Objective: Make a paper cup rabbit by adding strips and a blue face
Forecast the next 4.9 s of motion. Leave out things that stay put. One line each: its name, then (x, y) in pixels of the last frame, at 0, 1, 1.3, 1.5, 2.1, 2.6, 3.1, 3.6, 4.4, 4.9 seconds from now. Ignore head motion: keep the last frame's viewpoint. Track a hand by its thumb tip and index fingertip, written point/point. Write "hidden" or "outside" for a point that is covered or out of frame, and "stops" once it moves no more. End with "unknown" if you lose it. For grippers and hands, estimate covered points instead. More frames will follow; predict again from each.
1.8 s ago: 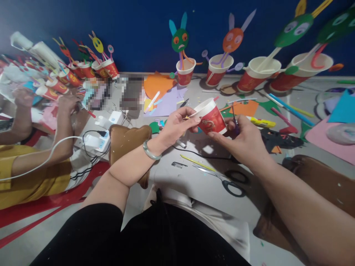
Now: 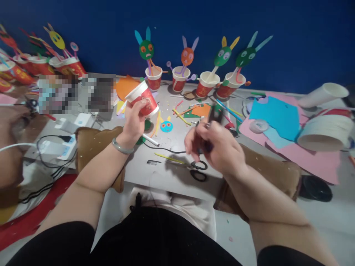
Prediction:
red paper cup: (143, 101) (136, 112) (134, 111) (142, 113) (162, 119) (165, 120) (168, 124) (171, 127) (168, 121) (146, 141)
purple thread snips: (211, 127) (186, 132) (183, 133) stops
yellow and orange straw bundle: (185, 113) (177, 111) (175, 111) (191, 106) (203, 100) (217, 91) (207, 101) (197, 112) (207, 96) (181, 116)
left hand: (147, 99)/(142, 99) (161, 106)/(152, 96) (160, 106)/(152, 95) (165, 110)/(157, 100) (176, 124)/(165, 110) (178, 130)/(166, 107) (179, 134)/(170, 108) (180, 140)/(171, 112) (176, 134)/(166, 112) (167, 116)/(166, 115)

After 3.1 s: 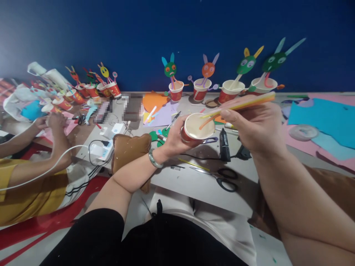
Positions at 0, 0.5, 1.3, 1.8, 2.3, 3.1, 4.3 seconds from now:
red paper cup: (198, 129) (199, 133) (193, 128) (178, 138) stops
purple thread snips: (210, 140) (210, 140) (210, 140) (210, 140) (210, 140) (210, 140) (203, 139)
yellow and orange straw bundle: (236, 108) (226, 119) (234, 104) (209, 123) (206, 122) (199, 120) (177, 107)
left hand: (206, 140)/(195, 117) (207, 145)/(196, 120) (200, 141)/(189, 121) (193, 124)/(191, 123) (203, 135)/(195, 130) (204, 137)/(189, 138) (181, 110)/(176, 119)
right hand: (217, 110)/(220, 109) (207, 124)/(211, 122) (215, 104)/(219, 110) (196, 126)/(204, 130) (194, 127)/(199, 128) (190, 125)/(202, 126) (209, 140)/(206, 139)

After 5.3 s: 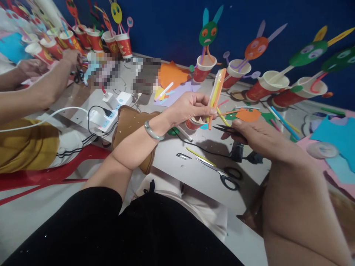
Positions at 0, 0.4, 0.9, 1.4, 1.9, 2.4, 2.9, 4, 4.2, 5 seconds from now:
red paper cup: (195, 123) (195, 123) (195, 123) (195, 123) (195, 123) (195, 123) (195, 123) (195, 123) (195, 123) (218, 124)
purple thread snips: (221, 133) (223, 133) (218, 132) (217, 131) (218, 130) (224, 132) (223, 135) (251, 141) stops
yellow and orange straw bundle: (215, 97) (218, 100) (221, 103) (221, 102) (221, 103) (216, 92) (223, 96) (245, 114) (256, 109) (259, 112)
left hand: (227, 110)/(211, 111) (221, 116)/(212, 115) (225, 120)/(210, 117) (226, 119)/(210, 117) (230, 121)/(210, 119) (224, 111)/(211, 109) (229, 111)/(212, 113) (229, 119)/(217, 110) (209, 129)/(209, 88) (230, 131)/(226, 112)

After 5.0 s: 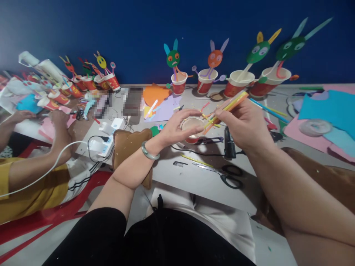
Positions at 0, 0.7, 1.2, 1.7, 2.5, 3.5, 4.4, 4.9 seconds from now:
red paper cup: (192, 130) (192, 131) (196, 130) (200, 130) (201, 125) (203, 127) (205, 128) (206, 135)
yellow and orange straw bundle: (225, 112) (218, 121) (219, 115) (216, 114) (223, 125) (221, 125) (224, 132) (232, 119)
left hand: (206, 133)/(203, 117) (200, 127)/(200, 118) (189, 139)/(194, 124) (203, 145)/(201, 120) (206, 143)/(204, 108) (205, 145)/(205, 113) (207, 149)/(205, 113) (197, 123)/(195, 120)
right hand: (213, 112)/(218, 110) (205, 122)/(209, 122) (207, 115)/(211, 115) (205, 112)/(206, 118) (199, 130)/(210, 129) (201, 124)/(202, 126) (201, 127)/(201, 128) (204, 120)/(213, 123)

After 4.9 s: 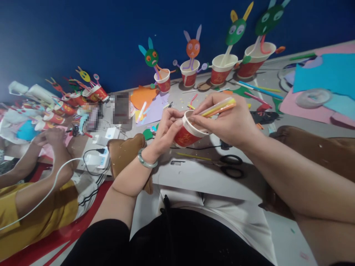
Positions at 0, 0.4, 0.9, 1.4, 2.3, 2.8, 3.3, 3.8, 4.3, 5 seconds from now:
red paper cup: (190, 131) (190, 132) (196, 132) (193, 128) (189, 127) (187, 134) (182, 115) (182, 110) (181, 112) (178, 114)
yellow and orange straw bundle: (214, 109) (206, 111) (207, 109) (195, 108) (187, 117) (178, 124) (170, 115) (170, 117) (169, 116) (166, 113)
left hand: (181, 120)/(181, 117) (183, 117)/(180, 121) (189, 126)/(187, 118) (183, 125)/(191, 115) (186, 123)/(184, 122) (191, 130)/(184, 130) (181, 114)/(178, 115) (183, 117)/(180, 117) (180, 113)/(179, 114) (173, 112)/(173, 112)
right hand: (187, 116)/(197, 117) (186, 122)/(195, 119) (188, 122)/(197, 117) (189, 118)/(199, 117) (181, 121)/(190, 120) (179, 124)/(181, 126) (180, 127)/(187, 97) (182, 126)/(180, 105) (177, 129)/(182, 108) (175, 130)/(179, 110)

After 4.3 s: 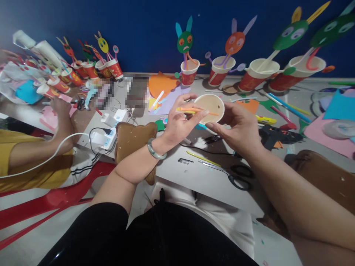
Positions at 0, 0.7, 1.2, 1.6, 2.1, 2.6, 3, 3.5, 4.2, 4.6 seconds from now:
red paper cup: (209, 110) (205, 111) (206, 114) (207, 114) (204, 114) (202, 116) (200, 114) (202, 109) (204, 112) (207, 109)
yellow and orange straw bundle: (193, 111) (192, 108) (194, 113) (199, 114) (195, 109) (194, 102) (197, 97) (204, 95) (200, 103) (211, 94)
left hand: (209, 111)/(204, 112) (203, 108)/(198, 108) (208, 112)/(204, 111) (207, 113)/(204, 112) (206, 111)/(197, 110) (214, 116)/(201, 116) (209, 122)/(196, 110) (212, 124)/(201, 107) (200, 119)/(199, 118) (200, 112)/(195, 115)
right hand: (200, 127)/(209, 106) (198, 128)/(206, 108) (206, 121)/(204, 114) (211, 121)/(206, 115) (216, 117)/(208, 115) (208, 113)/(213, 115) (222, 104)/(225, 109) (214, 108)/(223, 108) (211, 112)/(216, 114) (218, 108)/(224, 114)

